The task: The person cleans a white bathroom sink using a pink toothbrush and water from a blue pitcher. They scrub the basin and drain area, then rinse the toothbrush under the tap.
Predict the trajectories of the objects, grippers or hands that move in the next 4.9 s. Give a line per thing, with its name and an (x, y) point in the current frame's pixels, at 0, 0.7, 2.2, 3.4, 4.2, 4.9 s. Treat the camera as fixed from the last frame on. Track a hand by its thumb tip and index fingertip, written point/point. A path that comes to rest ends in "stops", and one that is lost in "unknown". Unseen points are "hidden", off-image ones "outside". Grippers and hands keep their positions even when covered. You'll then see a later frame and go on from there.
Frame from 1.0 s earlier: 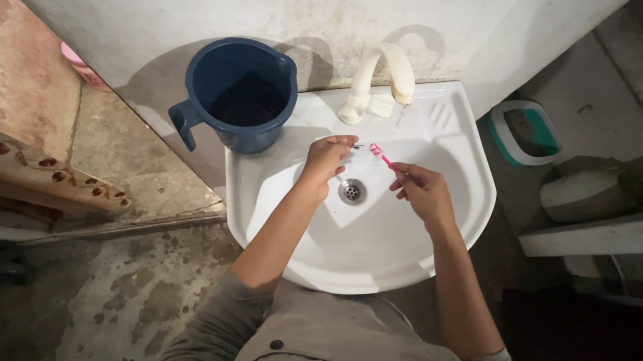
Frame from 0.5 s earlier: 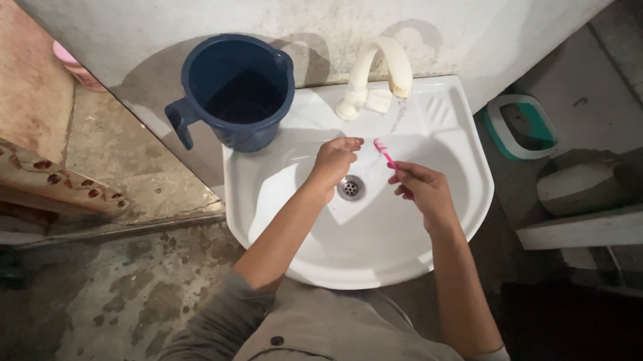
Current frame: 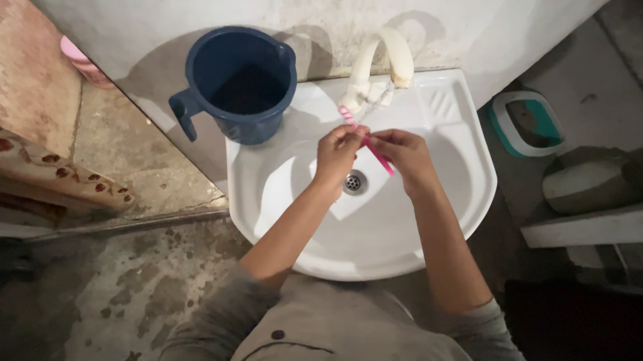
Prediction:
pink toothbrush: (367, 141) (377, 115) (380, 148) (369, 166) (357, 163) (349, 163)
left hand: (362, 131)/(364, 132) (376, 118)/(385, 128) (377, 122)/(390, 122) (370, 152)/(379, 149) (358, 147)/(367, 144) (353, 151)/(362, 150)
right hand: (376, 141)/(372, 138) (380, 130)/(373, 119) (383, 61)/(378, 50) (380, 120)/(378, 111) (387, 91)/(381, 84) (377, 95)/(377, 69)

